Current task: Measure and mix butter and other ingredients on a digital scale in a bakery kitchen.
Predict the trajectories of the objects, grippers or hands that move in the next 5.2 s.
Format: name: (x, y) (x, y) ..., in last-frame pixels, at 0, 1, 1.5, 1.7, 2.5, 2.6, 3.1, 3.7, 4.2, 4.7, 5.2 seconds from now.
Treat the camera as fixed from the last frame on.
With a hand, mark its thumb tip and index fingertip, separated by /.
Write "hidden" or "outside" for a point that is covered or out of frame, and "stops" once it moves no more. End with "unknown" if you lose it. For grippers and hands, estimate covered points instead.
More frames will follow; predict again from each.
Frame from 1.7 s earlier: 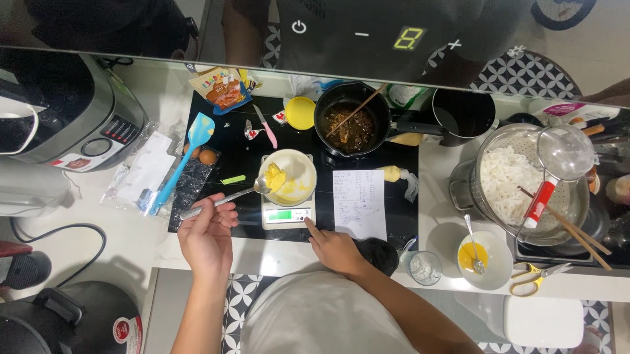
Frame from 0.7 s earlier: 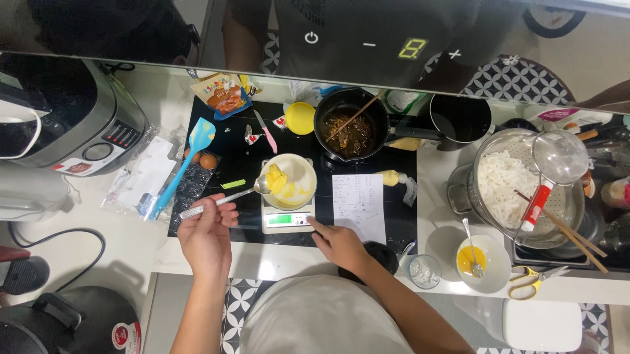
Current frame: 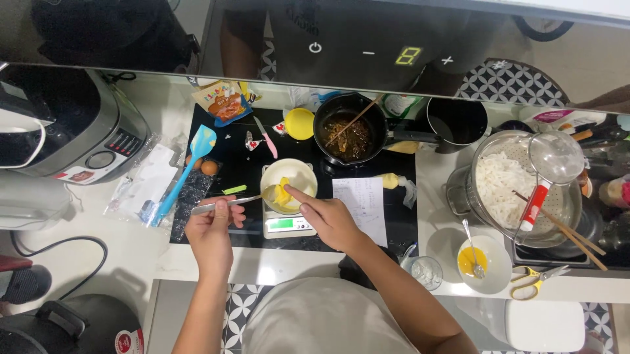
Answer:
long metal spoon: (238, 202) (236, 199) (227, 198) (227, 197) (235, 196) (235, 196) (237, 194) (269, 195) (270, 208) (262, 204) (303, 191)
left hand: (221, 199)/(232, 198) (217, 197)/(229, 196) (206, 197)/(218, 196) (208, 198)/(219, 196) (217, 198)/(228, 195) (217, 198)/(228, 195) (221, 195)/(231, 192) (260, 201)/(264, 193) (258, 213)/(266, 207) (245, 220)/(252, 209) (234, 201)/(238, 200)
right hand: (303, 206)/(288, 185) (300, 195)/(283, 184) (304, 180)/(288, 176) (314, 179)/(292, 173) (296, 196)/(283, 174) (296, 197)/(283, 175) (311, 185)/(294, 168) (292, 219)/(316, 157) (284, 221)/(309, 160) (288, 223)/(320, 167) (297, 204)/(287, 203)

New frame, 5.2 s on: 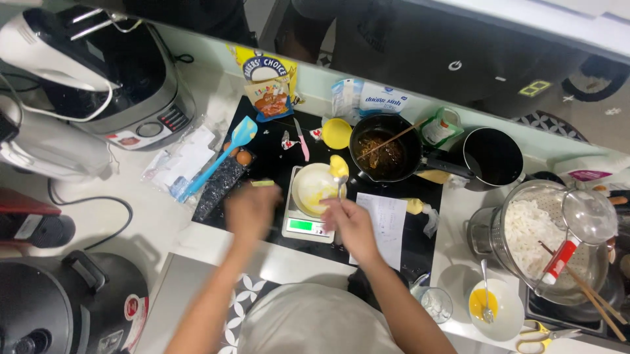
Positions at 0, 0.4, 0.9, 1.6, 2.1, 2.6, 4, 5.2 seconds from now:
long metal spoon: (339, 196) (347, 197) (346, 201) (354, 203) (421, 244) (505, 316) (505, 324) (505, 324)
blue silicone spatula: (217, 160) (223, 155) (308, 210) (294, 207) (309, 192) (310, 187) (299, 176) (311, 188)
small white butter bowl: (318, 190) (318, 190) (318, 190) (318, 190) (318, 190) (318, 190) (318, 190) (350, 209)
left hand: (272, 191)/(275, 191) (213, 173)/(212, 164) (273, 246)/(292, 212) (274, 244)/(284, 208) (280, 229)/(291, 201) (282, 217)/(291, 193) (287, 195)/(289, 195) (305, 209)/(312, 211)
right hand: (332, 207)/(321, 204) (348, 205)/(345, 187) (347, 213)/(351, 192) (356, 219)/(369, 195) (426, 256)/(454, 237) (500, 331)/(529, 322) (385, 306)/(403, 277) (387, 209)/(361, 194)

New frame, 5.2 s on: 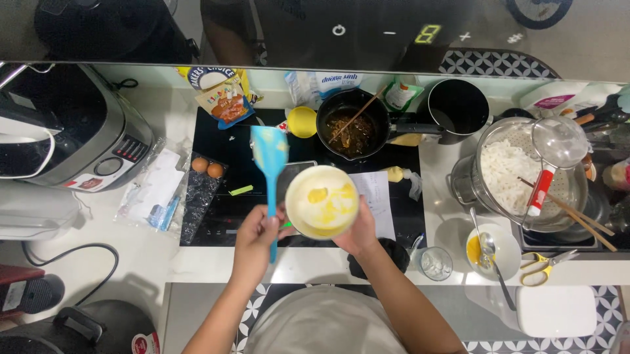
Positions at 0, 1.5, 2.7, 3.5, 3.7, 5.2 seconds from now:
blue silicone spatula: (271, 192) (319, 233) (310, 237) (246, 232) (252, 231) (261, 224)
small white butter bowl: (322, 202) (364, 225) (334, 191) (282, 185) (289, 186) (287, 182)
left hand: (273, 213)/(280, 214) (319, 256)/(333, 214) (299, 266)/(313, 246) (241, 256)/(251, 237) (246, 255)/(257, 236) (258, 244)/(266, 223)
right hand: (358, 193)/(330, 183) (401, 209)/(358, 181) (373, 176)/(339, 169) (306, 182)/(302, 173) (314, 183)/(308, 177) (313, 253)/(316, 237)

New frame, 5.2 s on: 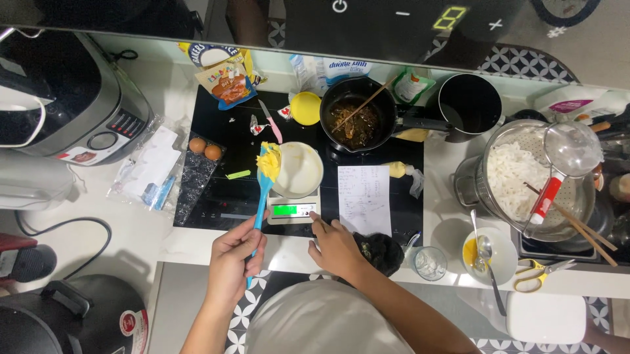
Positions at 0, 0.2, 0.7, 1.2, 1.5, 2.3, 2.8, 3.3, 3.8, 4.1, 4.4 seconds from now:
long metal spoon: (492, 273) (492, 273) (492, 273) (485, 274) (505, 275) (372, 177) (308, 178) (310, 173) (309, 173) (309, 176) (314, 182)
blue silicone spatula: (261, 211) (262, 211) (265, 203) (268, 196) (267, 200) (260, 206) (264, 205) (263, 210) (248, 214) (269, 219) (277, 213)
left hand: (258, 232)/(266, 211) (258, 233)/(267, 213) (263, 228)/(271, 206) (265, 219)/(275, 199) (263, 223)/(272, 200) (257, 225)/(265, 207) (256, 229)/(264, 213) (256, 233)/(261, 217) (245, 237)/(250, 223) (268, 240)/(276, 224) (267, 249)/(260, 221)
right hand: (312, 244)/(316, 227) (319, 251)/(316, 228) (435, 276)/(436, 264) (490, 290)/(496, 294) (513, 295)/(516, 287) (384, 195)/(376, 191) (323, 185)/(322, 181) (322, 181)/(322, 178) (318, 178)/(319, 177) (318, 184)/(319, 181) (325, 191)/(327, 190)

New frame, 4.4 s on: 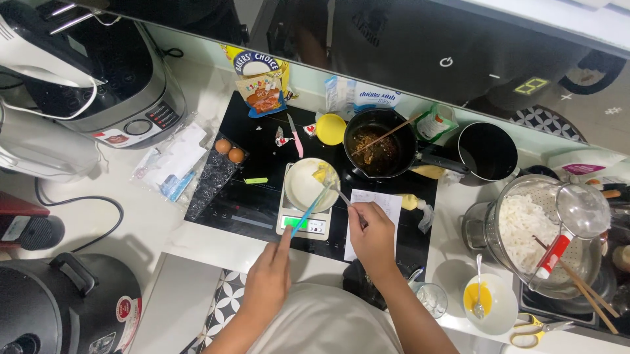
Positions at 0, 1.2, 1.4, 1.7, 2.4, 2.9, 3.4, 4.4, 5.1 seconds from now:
long metal spoon: (345, 199) (347, 214) (344, 214) (341, 217) (347, 219) (365, 215) (366, 214) (351, 212) (353, 211)
blue silicone spatula: (301, 222) (278, 212) (287, 225) (290, 225) (287, 214) (292, 213) (286, 205) (292, 223) (303, 238)
left hand: (285, 256)/(284, 226) (252, 243)/(264, 213) (257, 259)/(277, 221) (261, 259)/(281, 221) (264, 247)/(278, 213) (278, 248)/(280, 212) (272, 229)/(275, 206) (266, 248)/(284, 221) (276, 263)/(295, 234)
right hand: (350, 209)/(352, 208) (354, 222)/(345, 233) (353, 224)/(345, 237) (351, 228)/(345, 244) (357, 226)/(354, 242) (373, 226)/(367, 240) (373, 224)/(367, 237) (359, 220)/(352, 229) (357, 219)/(348, 230)

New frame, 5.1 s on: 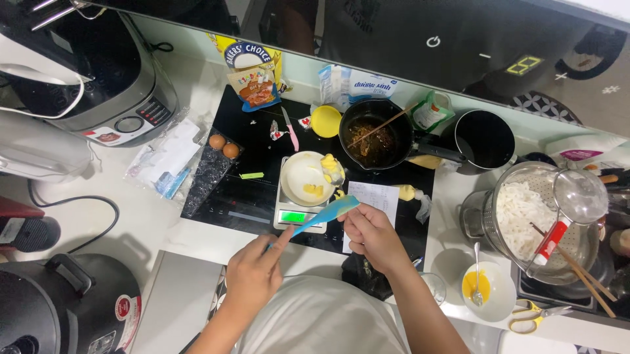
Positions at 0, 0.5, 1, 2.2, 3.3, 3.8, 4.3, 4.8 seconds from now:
blue silicone spatula: (298, 230) (294, 213) (278, 207) (274, 167) (266, 178) (269, 206) (269, 212) (293, 202)
left hand: (271, 255)/(290, 226) (270, 248)/(283, 214) (260, 237)/(272, 205) (263, 166)/(266, 168) (247, 183)/(259, 184) (259, 221)/(267, 212) (263, 227)/(271, 218) (281, 218)/(290, 211)
right hand: (351, 210)/(343, 220) (348, 216)/(342, 228) (354, 223)/(349, 236) (356, 218)/(350, 223) (355, 214)/(346, 220) (354, 211)/(353, 208) (349, 213)/(351, 212) (443, 276)/(462, 282)

